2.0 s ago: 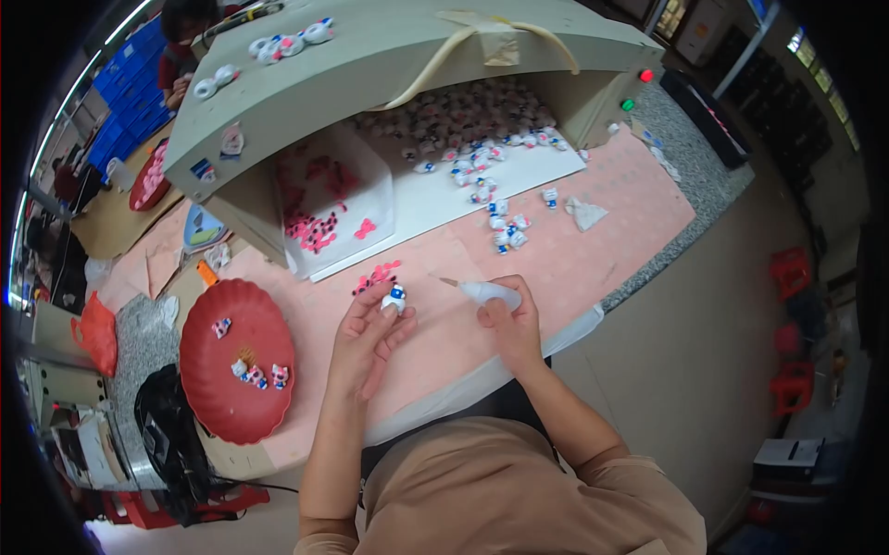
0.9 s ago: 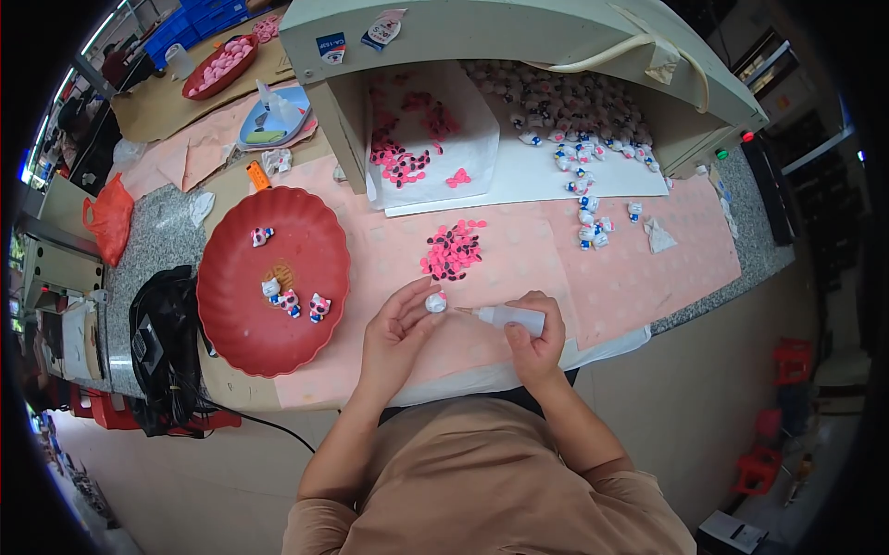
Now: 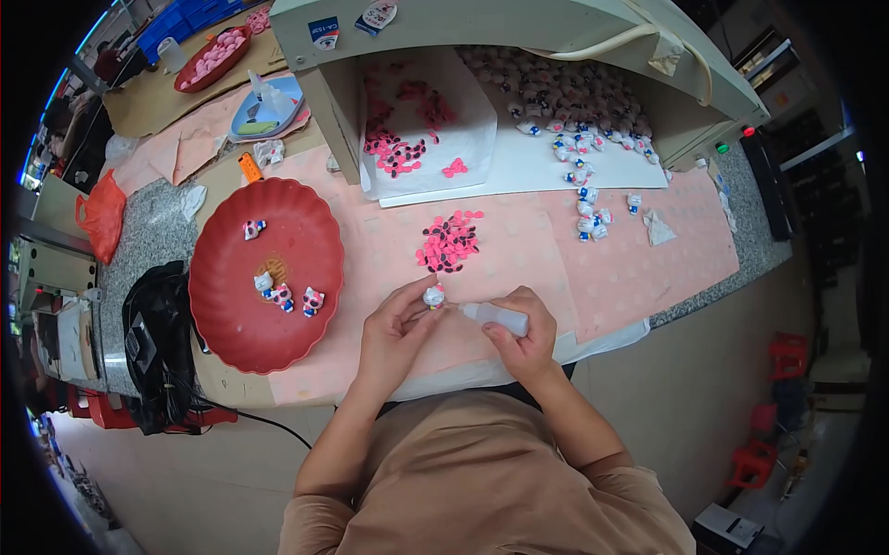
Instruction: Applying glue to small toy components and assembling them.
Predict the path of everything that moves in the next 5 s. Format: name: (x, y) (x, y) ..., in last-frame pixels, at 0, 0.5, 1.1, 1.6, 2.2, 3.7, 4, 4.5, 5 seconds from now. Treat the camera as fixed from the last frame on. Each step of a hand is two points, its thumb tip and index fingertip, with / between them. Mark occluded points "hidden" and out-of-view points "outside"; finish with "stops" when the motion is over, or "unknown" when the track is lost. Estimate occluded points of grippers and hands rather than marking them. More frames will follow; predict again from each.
translucent glue bottle: (497, 318) (495, 317) (503, 314) (503, 309) (501, 281) (481, 288) (480, 290) (483, 295) (490, 305)
white and blue cat figurine: (433, 296) (434, 297) (430, 293) (427, 294) (412, 283) (435, 294) (432, 293) (442, 301) (450, 307)
tiny pink toy sunglasses: hidden hidden hidden hidden hidden (434, 298) (436, 292) (448, 300) (455, 307)
left hand: (438, 314)/(433, 278) (438, 316)/(435, 279) (434, 310)/(429, 280) (431, 310)/(427, 280) (414, 303)/(410, 271) (431, 311)/(431, 273) (424, 307)/(429, 278) (433, 318)/(435, 290) (439, 322)/(443, 296)
right hand: (477, 325)/(497, 302) (477, 324)/(497, 302) (485, 319)/(503, 301) (487, 314)/(503, 301) (487, 288)/(501, 277) (449, 306)/(452, 298) (445, 305)/(451, 290) (446, 316)/(450, 294) (451, 318)/(456, 303)

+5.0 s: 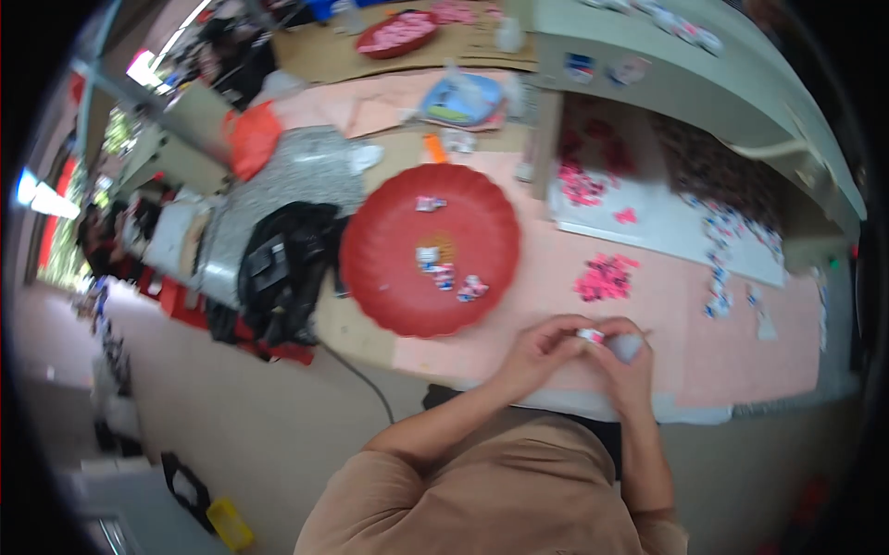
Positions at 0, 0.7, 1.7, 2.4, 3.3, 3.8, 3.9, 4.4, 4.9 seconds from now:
translucent glue bottle: (625, 345) (693, 362) (647, 350) (633, 353) (634, 353) (636, 352) (636, 351) (635, 354) (653, 334)
white and blue cat figurine: (590, 336) hidden (458, 204) stops
left hand: (579, 345)/(589, 324) (489, 268)/(498, 240) (583, 334)/(584, 296) (579, 335)/(582, 300) (581, 337)/(587, 304) (580, 336)/(583, 306) (580, 335)/(583, 305) (578, 334)/(581, 305) (576, 328)/(579, 297)
right hand: (589, 345)/(597, 334) (678, 347)/(693, 336) (651, 350)/(656, 339) (616, 353)/(640, 342) (621, 352)/(640, 343) (622, 351)/(641, 344) (623, 350)/(641, 344) (621, 352)/(639, 345) (641, 336)/(657, 331)

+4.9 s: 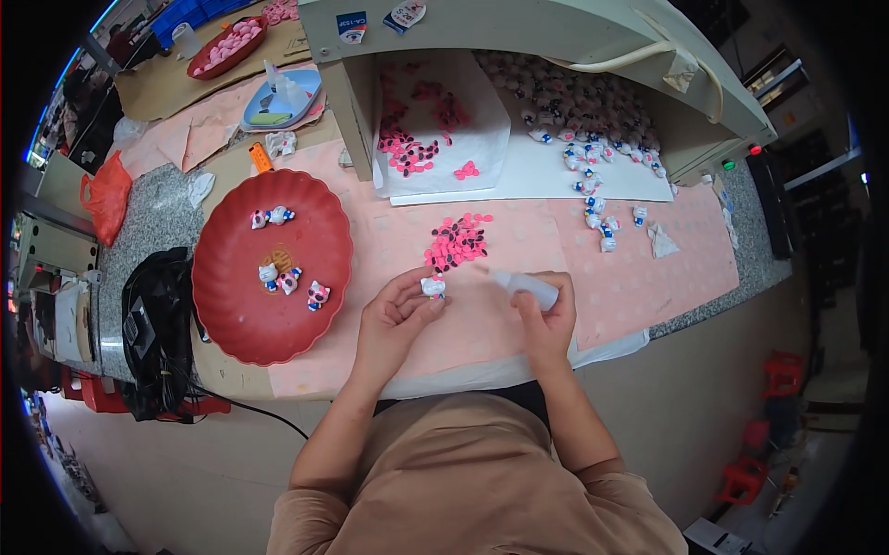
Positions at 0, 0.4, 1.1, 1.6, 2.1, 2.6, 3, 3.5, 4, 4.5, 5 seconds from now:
translucent glue bottle: (525, 287) (500, 253) (521, 297) (513, 298) (510, 295) (498, 301) (549, 295) (614, 287) (547, 296) (508, 315) (502, 317)
white and blue cat figurine: (433, 286) (431, 280) (460, 296) (465, 302) (464, 305) (455, 305) (324, 294) (279, 233) stops
left hand: (437, 305)/(432, 271) (433, 300)/(428, 267) (459, 315)/(454, 276) (460, 321)/(461, 282) (459, 321)/(462, 286) (443, 316)/(450, 290) (348, 301)/(340, 271) (591, 231)/(606, 217) (458, 290)/(456, 262) (443, 312)/(439, 277) (447, 314)/(443, 280)
right hand: (512, 292)/(530, 282) (491, 253)/(502, 242) (489, 305)/(485, 299) (481, 312)/(481, 310) (476, 312)/(487, 304) (458, 316)/(463, 300) (519, 293)/(512, 283) (593, 285)/(599, 270) (553, 293)/(549, 287) (491, 321)/(511, 302) (485, 323)/(505, 304)

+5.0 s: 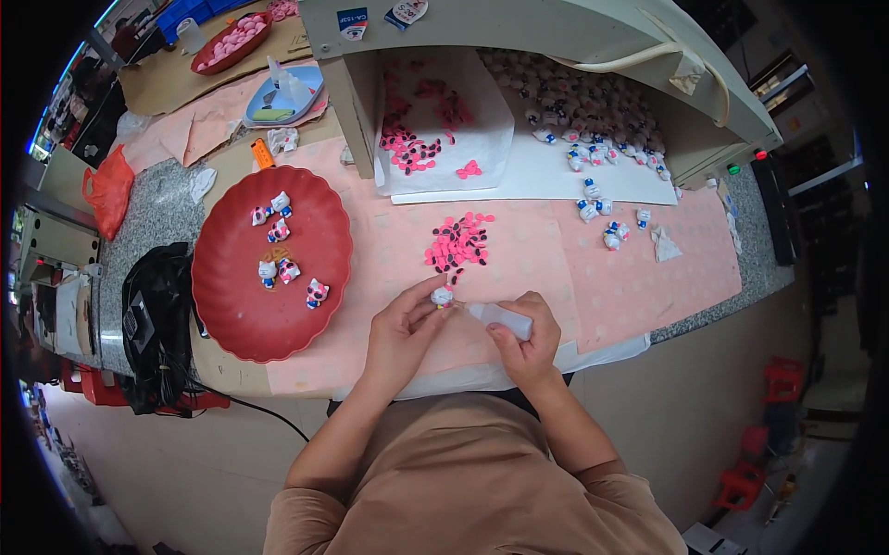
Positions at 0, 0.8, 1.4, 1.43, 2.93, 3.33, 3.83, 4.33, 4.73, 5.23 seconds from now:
translucent glue bottle: (501, 319) (508, 318) (508, 317) (507, 317) (490, 306) (492, 305) (494, 308) (592, 288) (591, 287) (512, 313)
white and blue cat figurine: (442, 296) (435, 296) (433, 293) (433, 294) (445, 307) (450, 307) (441, 311) (287, 223) stops
white and blue cat figurine: (586, 210) (586, 210) (586, 210) (586, 210) (586, 210) (586, 210) (586, 210) (566, 226) (548, 241) (438, 289)
left hand: (445, 315)/(443, 280) (441, 313)/(434, 285) (440, 311)/(433, 283) (440, 311)/(433, 283) (437, 327)/(438, 291) (439, 322)/(443, 296) (426, 321)/(426, 296) (579, 237)/(594, 215) (549, 232)/(552, 220) (446, 310)/(439, 271)
right hand: (484, 324)/(504, 306) (489, 322)/(508, 308) (491, 319)/(508, 307) (490, 320)/(507, 308) (458, 315)/(463, 312) (458, 319)/(465, 307) (462, 320)/(461, 305) (568, 289)/(581, 276) (601, 287)/(589, 280) (495, 318)/(515, 299)

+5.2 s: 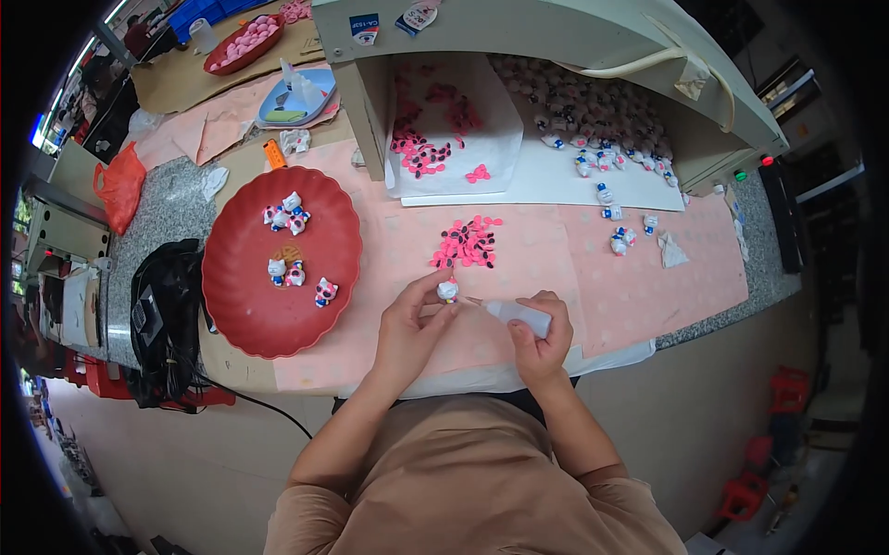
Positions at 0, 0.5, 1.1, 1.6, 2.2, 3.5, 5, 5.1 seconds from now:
translucent glue bottle: (520, 316) (516, 314) (517, 316) (518, 316) (515, 317) (508, 295) (546, 307) (561, 302)
white and blue cat figurine: (447, 291) (452, 293) (452, 295) (449, 293) (448, 294) (462, 291) (374, 297) (332, 293)
left hand: (454, 312)/(449, 274) (455, 312)/(450, 272) (456, 313)/(454, 276) (454, 312)/(451, 279) (453, 312)/(449, 280) (456, 311)/(456, 274) (371, 307)/(371, 282) (350, 300)/(347, 274)
right hand: (502, 320)/(523, 302) (499, 319)/(521, 301) (498, 320)/(518, 305) (500, 320)/(519, 304) (501, 318)/(518, 306) (474, 303)/(474, 299) (509, 303)/(503, 293) (527, 298)/(522, 287)

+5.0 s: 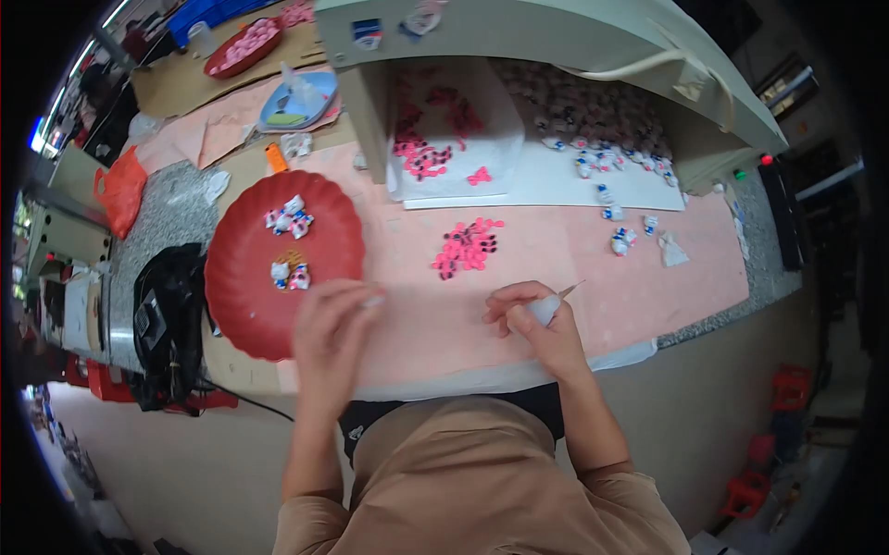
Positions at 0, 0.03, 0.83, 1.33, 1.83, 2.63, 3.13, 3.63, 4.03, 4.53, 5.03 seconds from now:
translucent glue bottle: (543, 308) (559, 303) (616, 294) (518, 320) (511, 319) (513, 322) (515, 319) (523, 295) (497, 275) (518, 302) (508, 304)
white and blue cat figurine: (372, 301) (330, 298) (329, 246) stops
white and blue cat figurine: hidden hidden (583, 244) (443, 295) (446, 297) (447, 298) (445, 297) (433, 293) (418, 290) (455, 300) (458, 305)
left hand: (370, 312)/(369, 287) (349, 305)/(345, 279) (576, 244)/(579, 233) (450, 316)/(444, 276) (451, 315)/(443, 279) (451, 316)/(442, 285) (449, 316)/(442, 286) (437, 312)/(431, 278) (422, 307)/(414, 272) (456, 319)/(450, 280) (455, 323)/(455, 286)
right hand: (507, 305)/(500, 295) (525, 300)/(519, 288) (626, 295)/(616, 285) (508, 322)/(523, 306) (500, 321)/(515, 307) (498, 325)/(514, 312) (500, 322)/(516, 312) (509, 300)/(523, 294) (491, 269)/(493, 261) (483, 305)/(481, 298) (474, 312)/(477, 309)

